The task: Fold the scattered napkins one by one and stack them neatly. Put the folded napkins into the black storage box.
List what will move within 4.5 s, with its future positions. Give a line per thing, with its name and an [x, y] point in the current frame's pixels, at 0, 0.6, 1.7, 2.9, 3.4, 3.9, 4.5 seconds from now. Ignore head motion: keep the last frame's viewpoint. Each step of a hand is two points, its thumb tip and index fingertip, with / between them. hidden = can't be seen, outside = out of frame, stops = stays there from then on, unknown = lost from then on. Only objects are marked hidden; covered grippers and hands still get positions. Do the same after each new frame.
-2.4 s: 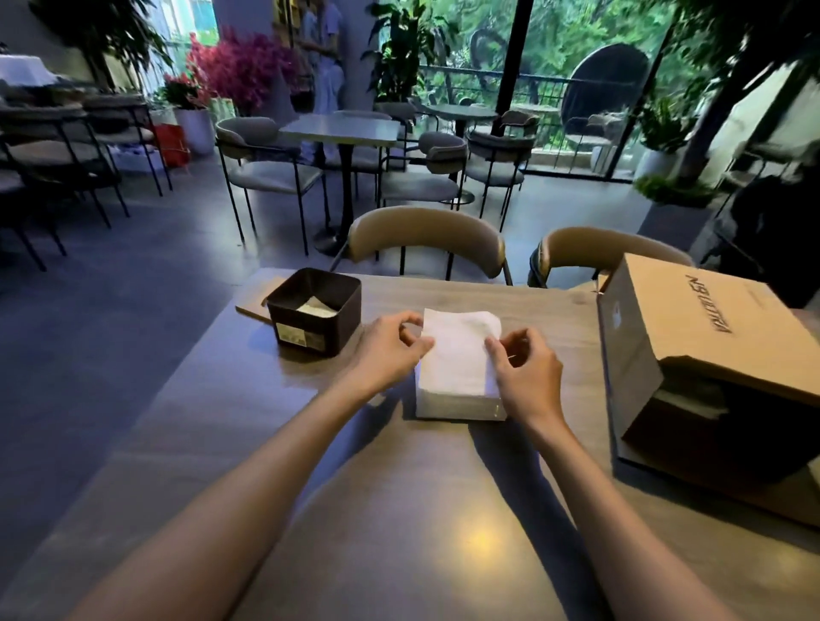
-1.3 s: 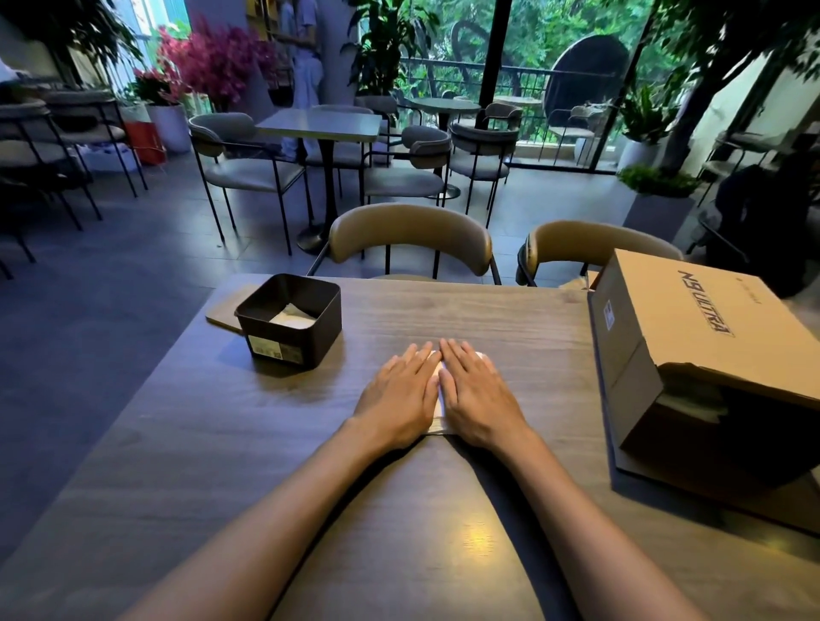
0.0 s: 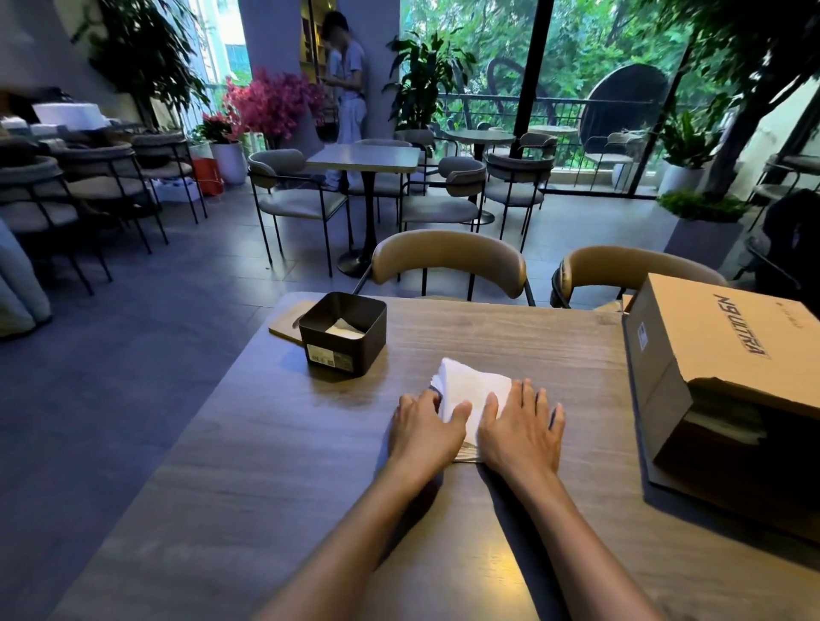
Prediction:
stack of white napkins: [470, 405] [475, 398] [453, 411] [482, 355] [414, 312] [424, 368] [420, 390]
black storage box: [343, 335] [343, 335] [343, 335] [419, 438] stops
left hand: [463, 401]/[445, 402] [469, 395]/[466, 393] [427, 378]/[419, 363] [395, 352]/[411, 354] [342, 294]/[407, 313] [403, 352]/[399, 338] [400, 360]/[388, 342]
right hand: [496, 395]/[521, 381] [498, 384]/[527, 371] [490, 385]/[478, 379] [534, 328]/[514, 336] [467, 295]/[437, 298] [461, 340]/[466, 351] [447, 373]/[457, 356]

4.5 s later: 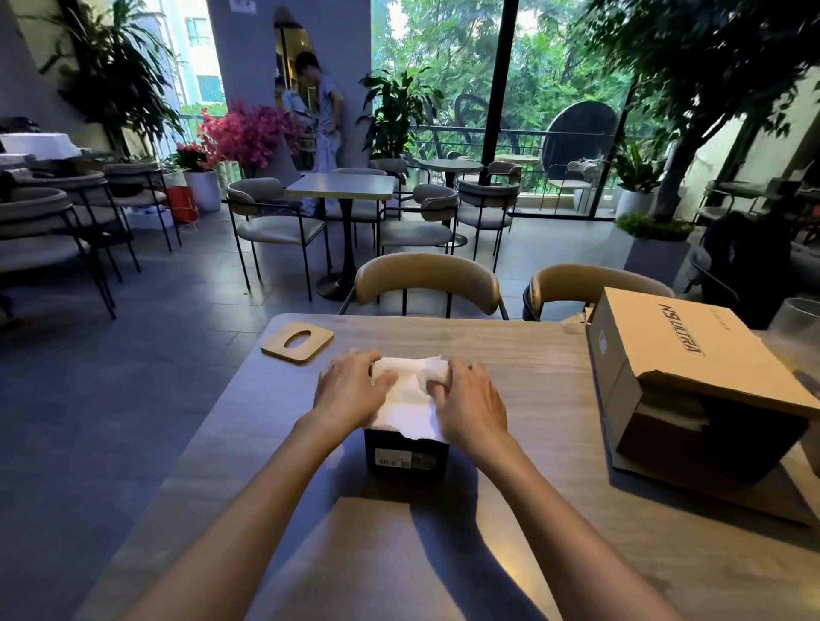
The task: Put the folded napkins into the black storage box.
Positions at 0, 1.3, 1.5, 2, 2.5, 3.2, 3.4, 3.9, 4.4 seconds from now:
stack of white napkins: [410, 396] [422, 393] [426, 389] [414, 384] [416, 390] [413, 388] [414, 395] stops
black storage box: [407, 443] [412, 420] [413, 418] [410, 418] [412, 417] [412, 414] [413, 418] stops
left hand: [391, 369]/[379, 354] [416, 385]/[423, 372] [415, 388]/[423, 371] [411, 384]/[418, 368] [399, 394]/[408, 379] [391, 394]/[405, 365] [389, 406]/[402, 376] [395, 406]/[402, 366] [389, 408]/[397, 370]
right hand: [434, 379]/[442, 363] [433, 362]/[453, 349] [432, 376]/[439, 368] [413, 393]/[422, 373] [428, 408]/[429, 377] [433, 399]/[443, 382] [439, 403]/[446, 389] [430, 409]/[427, 375] [439, 408]/[432, 376]

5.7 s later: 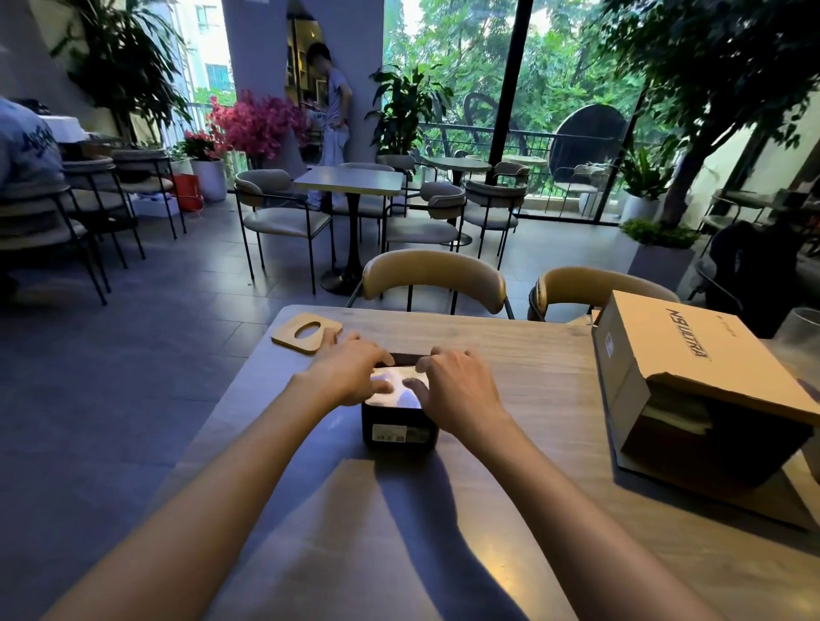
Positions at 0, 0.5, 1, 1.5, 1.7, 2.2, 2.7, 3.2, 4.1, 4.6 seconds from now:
stack of white napkins: [398, 387] [379, 371] stops
black storage box: [400, 414] [379, 395] [377, 388] stops
stack of white napkins: [679, 415] [679, 415] [679, 415] [679, 415] [679, 415] [699, 417] [691, 422] [695, 431] [684, 463] [509, 420]
left hand: [395, 381]/[395, 357] [369, 403]/[358, 390] [513, 408]/[516, 375] [717, 504]/[732, 471] [702, 490]/[708, 472] [686, 434]/[681, 395] [680, 416]/[655, 394] [688, 423]/[654, 411] [668, 468]/[647, 451] [486, 408]/[490, 413]
right hand: [406, 373]/[420, 364] [403, 377]/[406, 374] [520, 386]/[523, 380] [729, 470]/[743, 448] [724, 497]/[727, 488] [720, 495]/[722, 494] [733, 490]/[730, 480] [730, 507]/[721, 496] [697, 454]/[695, 450] [525, 425]/[521, 409]

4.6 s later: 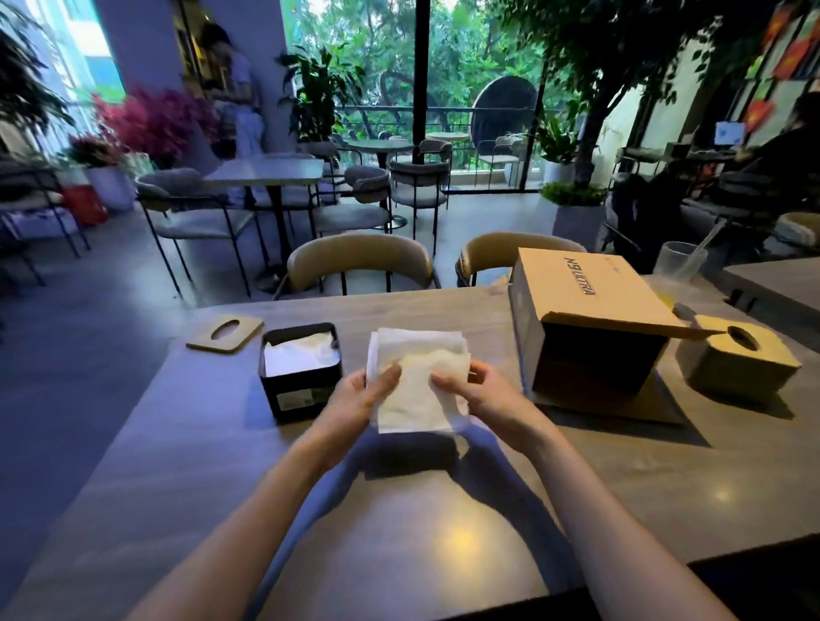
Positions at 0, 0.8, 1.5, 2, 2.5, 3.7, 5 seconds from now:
stack of white napkins: [419, 378] [394, 381] [396, 386] [393, 363] [402, 398] [293, 340] [306, 359]
left hand: [397, 371]/[406, 376] [379, 376]/[368, 350] [379, 390]/[371, 370] [330, 339]/[369, 339] [395, 396]/[396, 382] [276, 338]/[266, 326] [304, 344]/[309, 326]
right hand: [433, 379]/[431, 366] [404, 375]/[409, 357] [411, 390]/[418, 377] [413, 349]/[412, 348] [416, 359]/[422, 374] [320, 326]/[326, 317] [307, 337]/[295, 313]

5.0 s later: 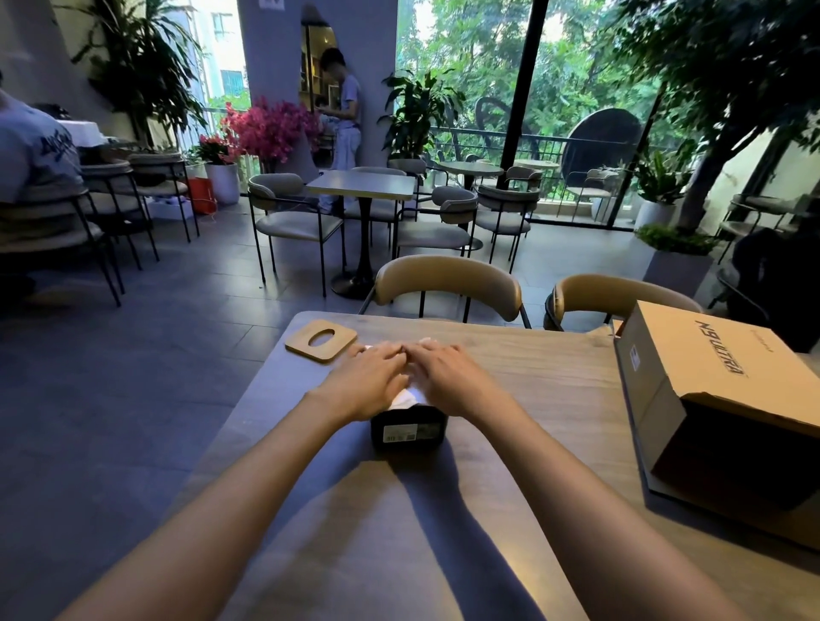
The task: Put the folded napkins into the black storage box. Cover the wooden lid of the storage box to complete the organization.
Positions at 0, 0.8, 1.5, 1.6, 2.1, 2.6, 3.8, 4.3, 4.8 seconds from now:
wooden lid with oval slot: [320, 339] [320, 339] [320, 339] [320, 339] [320, 339] [320, 339] [320, 339] [327, 342] [400, 326]
left hand: [408, 374]/[412, 354] [406, 388]/[411, 381] [400, 394]/[396, 371] [400, 396]/[397, 370] [399, 370]/[395, 359] [388, 389]/[389, 372] [355, 366]/[336, 335] [348, 353]/[323, 342] [395, 348]/[388, 336]
right hand: [411, 366]/[401, 339] [419, 387]/[407, 373] [426, 390]/[424, 373] [425, 393]/[424, 372] [428, 377]/[427, 359] [447, 388]/[443, 391] [430, 361]/[420, 349] [428, 364]/[418, 357] [446, 324]/[444, 323]

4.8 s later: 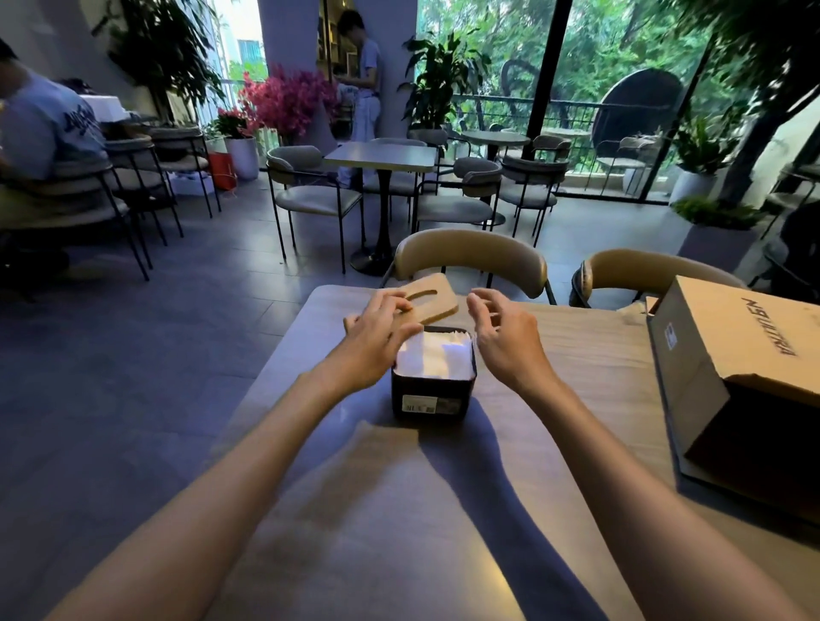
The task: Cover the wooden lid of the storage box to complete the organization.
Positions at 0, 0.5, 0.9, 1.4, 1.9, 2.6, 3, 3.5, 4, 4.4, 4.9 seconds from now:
black storage box: [433, 383] [433, 383] [433, 383] [433, 383] [434, 391] [446, 401] [445, 411] [448, 419] [449, 421] [451, 418] [449, 405]
wooden lid with oval slot: [422, 300] [441, 347] [438, 345] [433, 350] [433, 351] [437, 361] [437, 366] [441, 373] [436, 375] [442, 373] [454, 369]
stack of white napkins: [434, 356] [434, 356] [434, 356] [434, 356] [434, 356] [450, 375] [452, 378] [455, 382] [444, 382] [454, 375] [450, 354]
left hand: [416, 321]/[409, 310] [439, 366]/[434, 348] [441, 374]/[413, 316] [437, 384]/[412, 316] [438, 381]/[414, 318] [464, 392]/[412, 349] [436, 406]/[412, 351] [487, 402]/[446, 339] [475, 395]/[441, 338] [488, 396]/[440, 337] [494, 390]/[440, 334]
right hand: [470, 297]/[468, 297] [467, 341]/[472, 332] [462, 344]/[468, 330] [451, 347]/[465, 345] [456, 338]/[453, 325] [443, 354]/[462, 344] [468, 363]/[466, 351] [448, 357]/[458, 363] [437, 350]/[448, 354] [447, 347]/[455, 346] [493, 320]/[500, 319]

